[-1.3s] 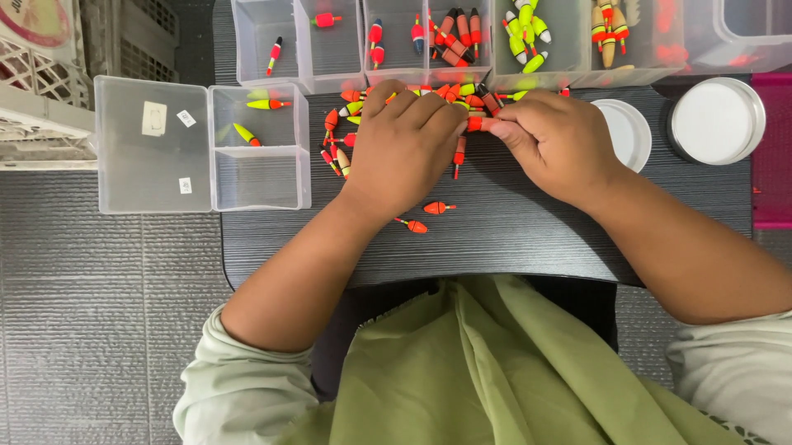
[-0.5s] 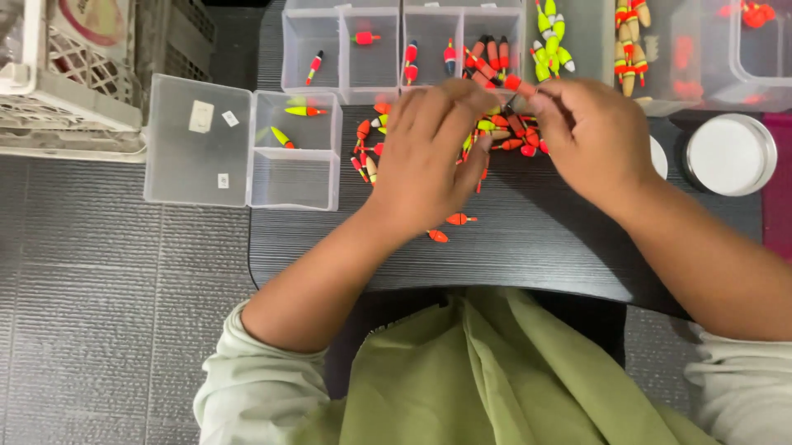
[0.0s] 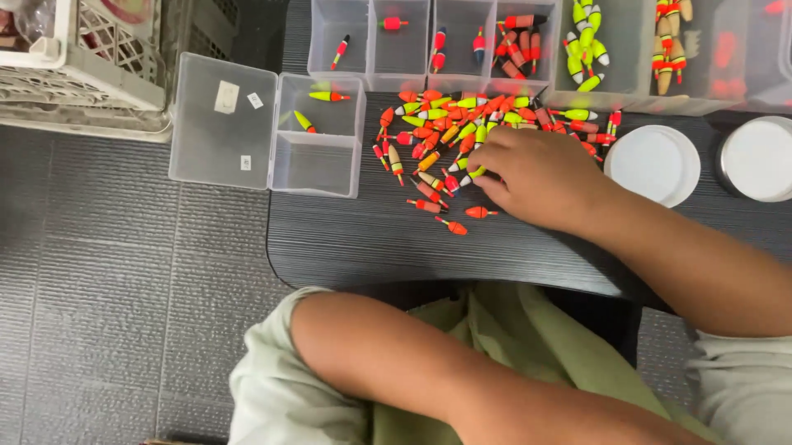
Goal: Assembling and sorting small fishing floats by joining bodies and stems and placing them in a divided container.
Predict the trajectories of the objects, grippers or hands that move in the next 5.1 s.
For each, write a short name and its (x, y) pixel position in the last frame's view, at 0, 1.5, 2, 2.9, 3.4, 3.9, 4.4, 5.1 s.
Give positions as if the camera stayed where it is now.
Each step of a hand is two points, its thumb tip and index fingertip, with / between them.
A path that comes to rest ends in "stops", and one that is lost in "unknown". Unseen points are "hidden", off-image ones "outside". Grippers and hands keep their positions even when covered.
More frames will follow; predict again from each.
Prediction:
neon yellow and white float: (474, 174) (555, 157) (553, 150) (551, 147) stops
left hand: (565, 321)/(601, 332) (535, 155)/(538, 149) (537, 146)/(531, 139) (526, 144)/(528, 137) (524, 145)/(528, 135) (523, 145)/(530, 134) (526, 148)/(530, 138) (528, 143)/(536, 129)
right hand: (483, 181)/(480, 168) (560, 166)/(565, 146) (558, 153)/(561, 139) (558, 150)/(562, 139) (559, 151)/(567, 143) (561, 152)/(567, 144) (562, 149)/(566, 141) (570, 140)/(568, 157)

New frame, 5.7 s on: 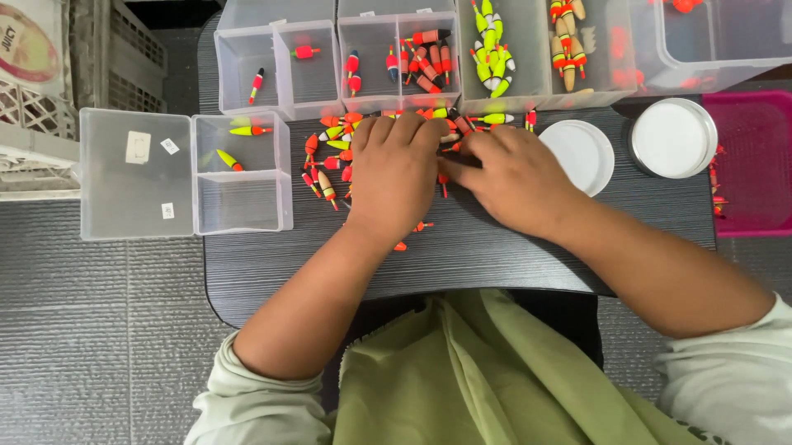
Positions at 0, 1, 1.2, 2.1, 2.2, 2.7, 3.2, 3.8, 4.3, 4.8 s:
salmon and red cylindrical float: (450, 143) (475, 143) (477, 145) (473, 142) (473, 142) (474, 142) (475, 142) (476, 141) (479, 141) (452, 112)
left hand: (434, 142)/(441, 127) (447, 147)/(451, 138) (446, 147)/(453, 139) (449, 140)/(447, 137) (447, 140)/(448, 137) (447, 140)/(448, 136) (451, 141)/(449, 136) (451, 140)/(453, 136) (456, 142)/(455, 136) (431, 130)/(438, 121)
right hand: (460, 170)/(444, 165) (479, 146)/(482, 131) (481, 147)/(490, 139) (477, 149)/(486, 122) (482, 147)/(486, 128) (478, 151)/(488, 127) (480, 147)/(485, 133) (483, 145)/(492, 139) (484, 143)/(487, 135) (491, 133)/(493, 109)

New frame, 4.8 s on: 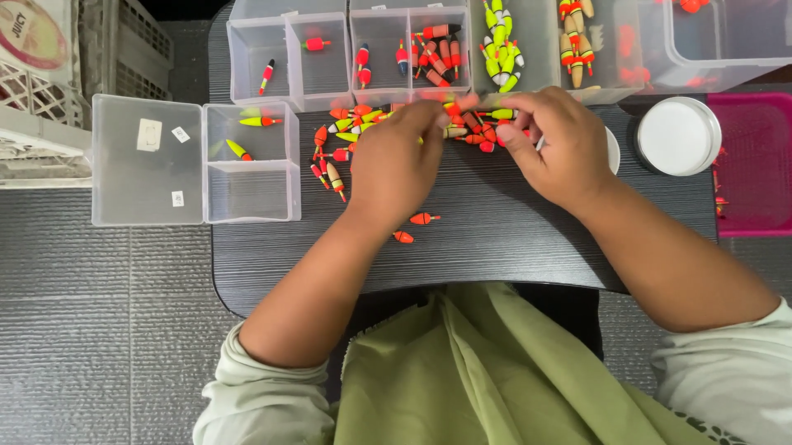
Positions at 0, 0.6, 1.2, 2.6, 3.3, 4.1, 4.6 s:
left hand: (438, 124)/(444, 114) (445, 126)/(453, 108) (460, 145)/(462, 141) (460, 146)/(460, 140) (463, 149)/(464, 144) (461, 151)/(468, 139) (438, 144)/(436, 119)
right hand: (497, 128)/(500, 104) (469, 148)/(477, 136) (473, 147)/(478, 133) (481, 146)/(481, 127) (483, 150)/(488, 137) (482, 150)/(492, 144) (695, 28)/(743, 15)

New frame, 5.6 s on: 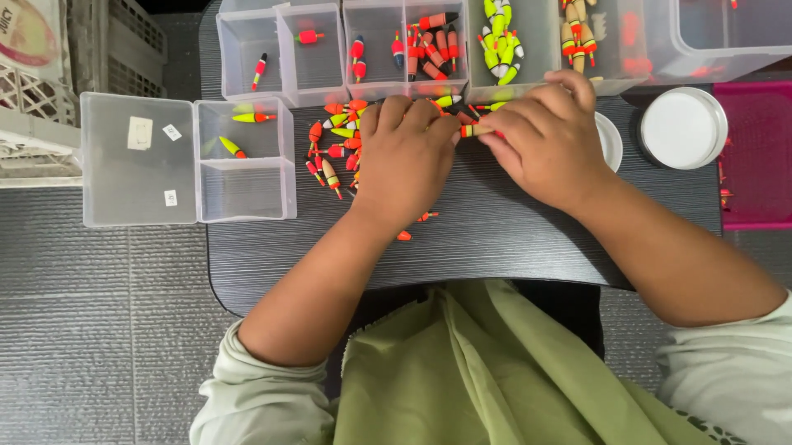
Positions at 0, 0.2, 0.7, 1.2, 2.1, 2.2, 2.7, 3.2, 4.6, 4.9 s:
right hand: (483, 128)/(489, 125) (484, 127)/(495, 125) (480, 135)/(498, 112) (485, 130)/(500, 127) (484, 130)/(499, 127) (483, 130)/(498, 127) (486, 134)/(505, 131) (480, 143)/(497, 117) (480, 136)/(488, 125) (483, 131)/(490, 126)

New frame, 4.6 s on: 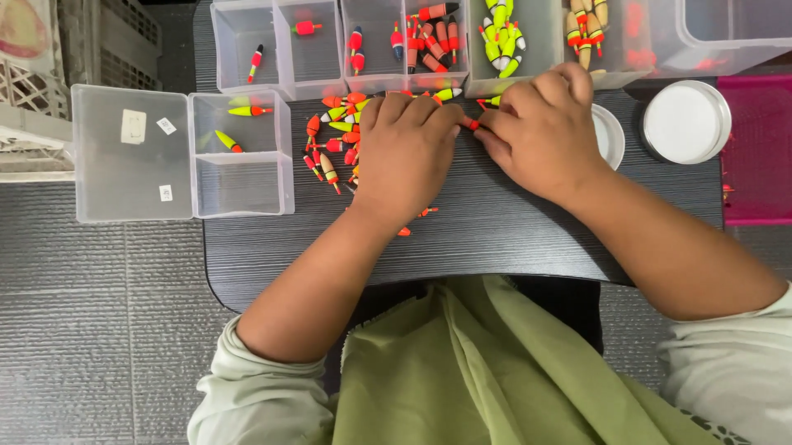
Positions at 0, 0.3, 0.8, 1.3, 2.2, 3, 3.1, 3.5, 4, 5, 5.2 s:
salmon and red cylindrical float: (468, 122) (468, 124) (478, 133) (480, 131) (488, 129) (484, 130) (484, 130) (484, 128) (484, 128) (469, 39) hidden
left hand: (448, 123)/(457, 113) (468, 124)/(464, 102) (473, 137)/(473, 119) (478, 133)/(475, 118) (484, 132)/(483, 119) (489, 137)/(477, 115) (482, 134)/(472, 119) (486, 134)/(480, 110) (479, 125)/(473, 117) (412, 98)/(422, 69) (412, 98)/(421, 78)
right hand: (482, 129)/(490, 117) (485, 124)/(492, 118) (491, 136)/(493, 133) (496, 135)/(490, 131) (506, 131)/(500, 123) (506, 131)/(496, 123) (506, 130)/(499, 123) (508, 129)/(503, 123) (507, 127)/(501, 121) (487, 66)/(504, 19) (458, 135)/(464, 111)

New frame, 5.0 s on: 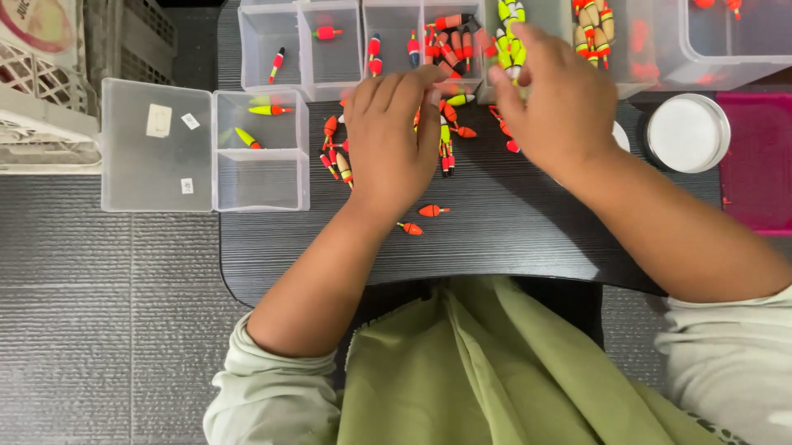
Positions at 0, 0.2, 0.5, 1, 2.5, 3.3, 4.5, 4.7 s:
orange oval float: (465, 132) (464, 131) (481, 129) (495, 127) (497, 132) (496, 131) (504, 127) (648, 38)
left hand: (430, 100)/(442, 72) (430, 100)/(440, 81) (471, 127)/(471, 117) (474, 128)/(473, 124) (476, 133)/(477, 125) (476, 133)/(477, 125) (479, 128)/(481, 112) (471, 123)/(475, 97)
right hand: (502, 71)/(520, 26) (471, 137)/(477, 115) (481, 139)/(490, 118) (488, 136)/(495, 117) (487, 138)/(502, 127) (489, 138)/(503, 126) (498, 135)/(512, 122) (654, 49)/(668, 50)

